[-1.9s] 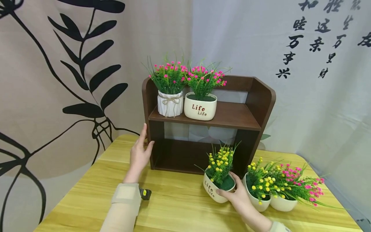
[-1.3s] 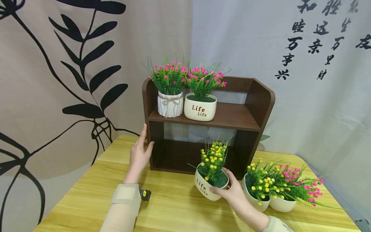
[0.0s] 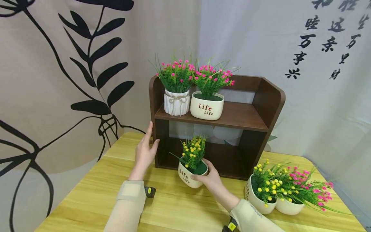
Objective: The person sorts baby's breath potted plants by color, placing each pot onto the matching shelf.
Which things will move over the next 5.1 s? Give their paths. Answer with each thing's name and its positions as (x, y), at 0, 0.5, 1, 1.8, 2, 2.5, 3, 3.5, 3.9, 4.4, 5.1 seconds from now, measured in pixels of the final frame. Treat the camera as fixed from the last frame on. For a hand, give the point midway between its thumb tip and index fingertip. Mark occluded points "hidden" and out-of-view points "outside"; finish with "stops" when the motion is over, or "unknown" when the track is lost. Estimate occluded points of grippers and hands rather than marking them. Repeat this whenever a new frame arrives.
yellow baby's breath in cream pot: (193, 167) (190, 164) (186, 160) (186, 155) (186, 153) (186, 151) stops
right hand: (194, 166) (191, 163) (188, 161) (191, 156) (192, 154) (193, 151) (195, 153) (201, 174) (219, 194) (249, 210) (273, 206)

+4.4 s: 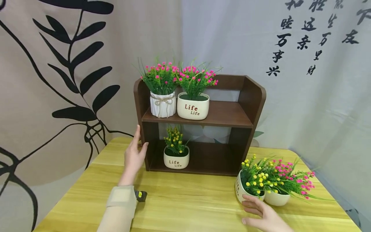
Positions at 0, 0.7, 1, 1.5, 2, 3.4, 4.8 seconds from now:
yellow baby's breath in cream pot: (252, 182) (252, 182) (252, 182) (249, 182) (247, 181) (244, 184) (225, 173)
right hand: (239, 206) (261, 199) (258, 196) (251, 191) (246, 183) (243, 187) (226, 178)

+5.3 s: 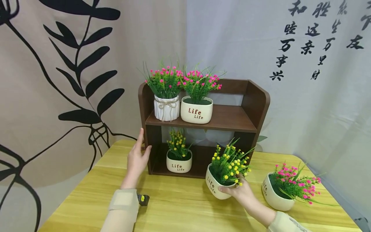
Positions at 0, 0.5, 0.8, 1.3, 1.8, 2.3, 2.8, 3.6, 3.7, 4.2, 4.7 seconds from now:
yellow baby's breath in cream pot: (224, 174) (220, 171) (219, 170) (216, 167) (215, 165) (216, 163) (216, 160) (213, 158) (212, 157) stops
right hand: (225, 180) (220, 177) (220, 175) (216, 172) (215, 169) (217, 168) (222, 165) (218, 160) (218, 160) (215, 159) (218, 160)

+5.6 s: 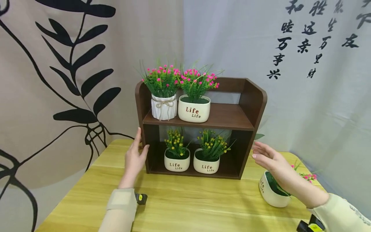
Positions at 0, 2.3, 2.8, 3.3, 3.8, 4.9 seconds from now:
pink baby's breath in cream pot: (278, 188) hidden hidden (277, 185) (277, 178) (262, 158)

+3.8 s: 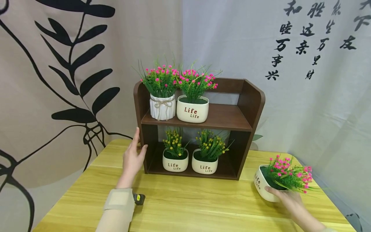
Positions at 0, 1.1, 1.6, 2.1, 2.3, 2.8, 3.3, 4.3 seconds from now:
pink baby's breath in cream pot: (275, 179) (259, 158) (256, 141) (250, 121) (245, 117) (238, 112) (234, 108) (230, 105)
right hand: (269, 181) (254, 167) (252, 156) (244, 125) (239, 119) (233, 114) (231, 111) (235, 105)

